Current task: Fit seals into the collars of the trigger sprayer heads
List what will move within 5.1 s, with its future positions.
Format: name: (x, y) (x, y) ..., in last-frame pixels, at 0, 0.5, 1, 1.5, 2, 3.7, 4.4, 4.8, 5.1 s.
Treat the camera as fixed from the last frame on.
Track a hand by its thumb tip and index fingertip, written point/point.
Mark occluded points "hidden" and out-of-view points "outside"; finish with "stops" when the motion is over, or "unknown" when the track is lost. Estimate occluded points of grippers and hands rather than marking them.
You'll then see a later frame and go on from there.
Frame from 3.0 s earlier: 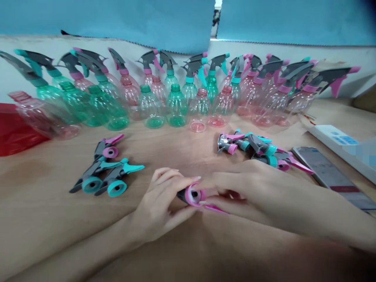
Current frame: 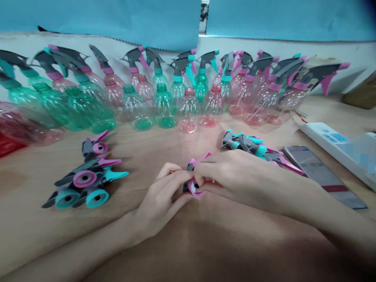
pink and grey sprayer head: (194, 180) (193, 177) (197, 177) (188, 176) (186, 172) (192, 176) (190, 179) (184, 170) (182, 170)
left hand: (196, 192)/(198, 184) (197, 195)/(200, 184) (198, 193)/(204, 182) (195, 190)/(196, 172) (191, 183)/(194, 166) (197, 191)/(201, 176) (193, 190)/(204, 173) (187, 180)/(194, 163) (186, 179)/(193, 162)
right hand: (211, 179)/(214, 189) (203, 183)/(210, 188) (209, 181)/(219, 187) unknown

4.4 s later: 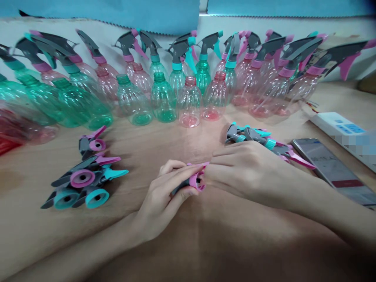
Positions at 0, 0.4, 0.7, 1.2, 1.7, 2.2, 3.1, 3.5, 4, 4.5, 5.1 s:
pink and grey sprayer head: (194, 181) (187, 170) (187, 171) (184, 168) (183, 167) (182, 168) (195, 185) (190, 177) (190, 178) (189, 179) (188, 180)
white ring seal: hidden (191, 170) (191, 170) (188, 167) (187, 167) (186, 166) (193, 148) (198, 174) (195, 176) (194, 178) (193, 180)
left hand: (197, 189)/(208, 171) (190, 178)/(197, 160) (188, 177)/(195, 158) (185, 174)/(192, 156) (186, 173)/(190, 156) (185, 174)/(189, 157) (199, 195)/(207, 173) (192, 183)/(198, 167) (193, 184)/(199, 166) (192, 185)/(200, 168) (194, 187)/(201, 170)
right hand: (211, 174)/(208, 183) (209, 170)/(216, 188) (211, 172)/(221, 191) (211, 169)/(211, 183) (206, 172)/(201, 178) (212, 187)/(199, 188) (214, 158)/(251, 173) (211, 168)/(239, 147) (216, 168)/(222, 170) (209, 179)/(210, 177) (206, 182)/(207, 178)

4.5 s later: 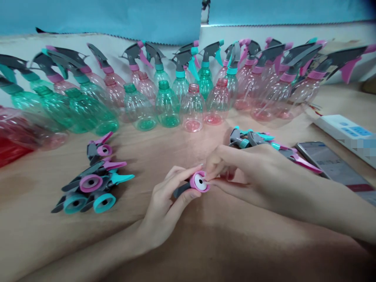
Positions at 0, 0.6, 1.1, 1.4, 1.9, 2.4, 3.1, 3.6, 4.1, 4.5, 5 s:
pink and grey sprayer head: (195, 183) (194, 185) (195, 188) (194, 187) (197, 185) (196, 188) (190, 182) (192, 190) (127, 209) (68, 172) (82, 171)
white ring seal: (200, 183) (199, 184) (201, 188) (202, 186) (202, 184) hidden hidden hidden (130, 206) (64, 171) hidden
left hand: (198, 189)/(205, 172) (200, 191)/(206, 175) (200, 193)/(207, 176) (200, 192)/(207, 171) (202, 193)/(209, 172) (204, 195)/(208, 178) (200, 190)/(199, 173) (202, 198)/(200, 182) (133, 219)/(131, 196) (82, 181)/(70, 162) (117, 187)/(118, 174)
right hand: (215, 184)/(216, 182) (212, 187)/(213, 183) (227, 190)/(215, 205) (226, 188)/(210, 213) (243, 189)/(224, 203) (212, 182)/(217, 181) (208, 183)/(207, 177) (206, 190)/(204, 181) (194, 226)/(197, 239) (171, 227)/(167, 236) (179, 238)/(179, 233)

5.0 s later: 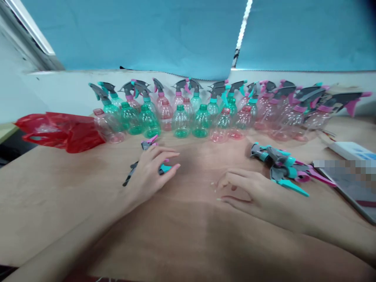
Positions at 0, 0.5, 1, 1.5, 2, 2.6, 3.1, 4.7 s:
teal and grey sprayer head: (259, 152) (259, 152) (261, 152) (224, 172) (220, 174) (219, 172) (220, 171) (223, 174)
left hand: (179, 165)/(180, 157) (256, 158)/(261, 153) (262, 161)/(264, 153) (233, 178)/(230, 166) (233, 182)/(227, 172) (229, 175)/(230, 175) (231, 176)/(227, 180) (231, 176)/(235, 168)
right hand: (224, 200)/(222, 199) (285, 217)/(290, 224) (297, 206)/(294, 205) (259, 181)/(254, 179) (236, 166)/(238, 170) (239, 167)/(241, 179) (237, 168)/(243, 178) (239, 175)/(229, 183)

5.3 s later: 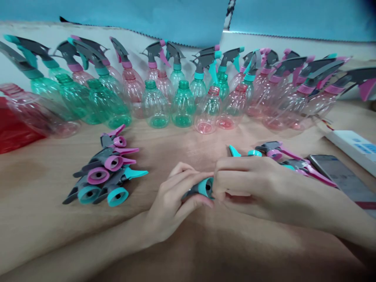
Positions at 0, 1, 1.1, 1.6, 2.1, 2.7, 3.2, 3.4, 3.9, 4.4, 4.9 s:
teal and grey sprayer head: (203, 188) (197, 179) (198, 177) (201, 184) (202, 184) (202, 187) (204, 191) (205, 190) (198, 193) (79, 161) (94, 161)
white ring seal: hidden hidden (203, 176) (217, 148) (209, 182) (207, 185) (208, 191) (209, 188) (203, 189) (89, 157) (103, 156)
left hand: (215, 203)/(210, 204) (201, 185)/(210, 174) (200, 183)/(210, 173) (212, 194)/(210, 175) (213, 201)/(205, 175) (214, 201)/(209, 177) (216, 201)/(209, 190) (216, 202)/(211, 188) (211, 201)/(205, 183) (105, 166)/(100, 140) (126, 169)/(120, 137)
right hand: (224, 193)/(224, 207) (217, 194)/(209, 210) (218, 201)/(211, 217) (236, 174)/(257, 200) (221, 179)/(236, 172) (224, 187)/(230, 191) (222, 187)/(230, 200) (226, 182)/(234, 194) (219, 192)/(225, 204) (206, 213)/(209, 213) (207, 217)/(204, 206)

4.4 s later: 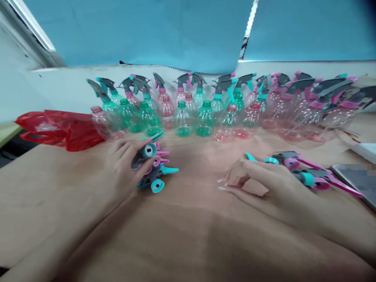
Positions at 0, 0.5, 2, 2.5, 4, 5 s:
teal and grey sprayer head: (147, 151) (151, 154) (159, 148) stops
teal and grey sprayer head: (263, 161) (263, 161) (256, 157) (239, 169) (233, 210) (227, 196)
left hand: (157, 157)/(156, 139) (167, 162)/(164, 139) (264, 163)/(251, 158) (241, 174)/(242, 168) (239, 220)/(231, 209) (236, 198)/(230, 188)
right hand: (232, 190)/(234, 190) (231, 199)/(227, 194) (303, 181)/(295, 179) (271, 168)/(270, 167) (252, 200)/(259, 212) (238, 187)/(237, 191)

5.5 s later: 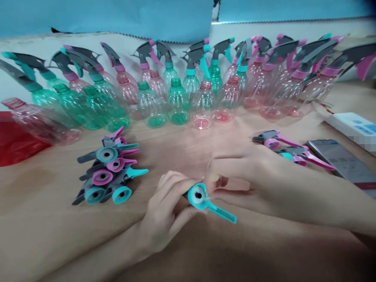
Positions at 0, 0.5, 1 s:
left hand: (203, 207)/(203, 191) (204, 215)/(212, 190) (199, 204)/(208, 178)
right hand: (216, 191)/(222, 203) (220, 209)/(219, 229) unknown

